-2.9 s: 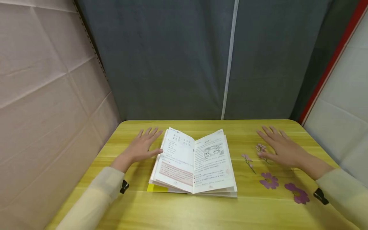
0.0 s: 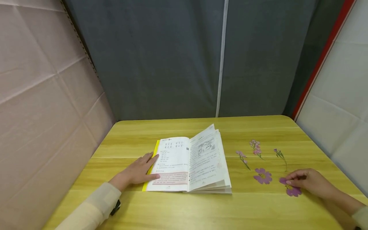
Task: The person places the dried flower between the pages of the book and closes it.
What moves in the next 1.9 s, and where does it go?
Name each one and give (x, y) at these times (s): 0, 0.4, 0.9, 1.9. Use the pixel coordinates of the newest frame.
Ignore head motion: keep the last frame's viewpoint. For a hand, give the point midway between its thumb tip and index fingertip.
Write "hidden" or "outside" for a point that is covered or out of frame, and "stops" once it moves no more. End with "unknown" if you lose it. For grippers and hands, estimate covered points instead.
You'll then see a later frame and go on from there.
dark purple pressed flower: (290, 187) (291, 187) (279, 167) (212, 137)
right hand: (289, 183) (291, 183) (283, 165) (217, 131)

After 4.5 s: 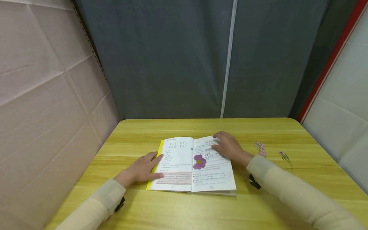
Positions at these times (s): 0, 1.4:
right hand: (212, 143) (216, 133)

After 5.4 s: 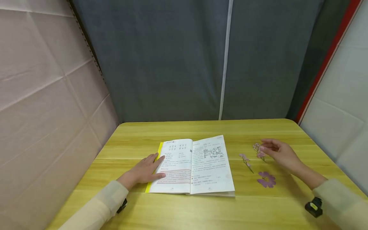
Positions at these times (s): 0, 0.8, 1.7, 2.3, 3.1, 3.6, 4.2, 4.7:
dried sprig with long green stem: (284, 159) (284, 159) (284, 158) (283, 158) (275, 151) (260, 145) (235, 137) (210, 140)
right hand: (263, 145) (288, 152) (286, 159) (286, 160) (277, 150) (261, 145) (238, 138) (214, 142)

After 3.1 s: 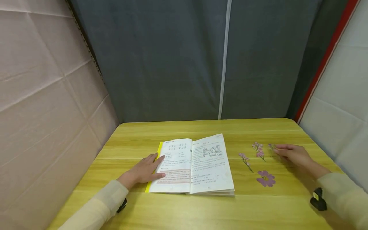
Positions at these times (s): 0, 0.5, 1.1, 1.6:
dried sprig with long green stem: (274, 149) (259, 144) (235, 136) (210, 140)
right hand: (276, 149) (261, 144) (237, 137) (213, 141)

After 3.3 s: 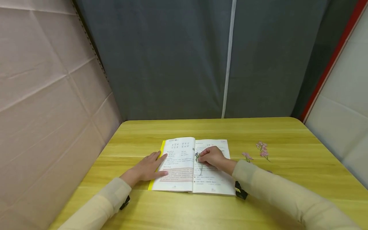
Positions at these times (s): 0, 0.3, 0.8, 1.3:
right hand: (199, 160) (200, 160) (210, 148) (217, 138)

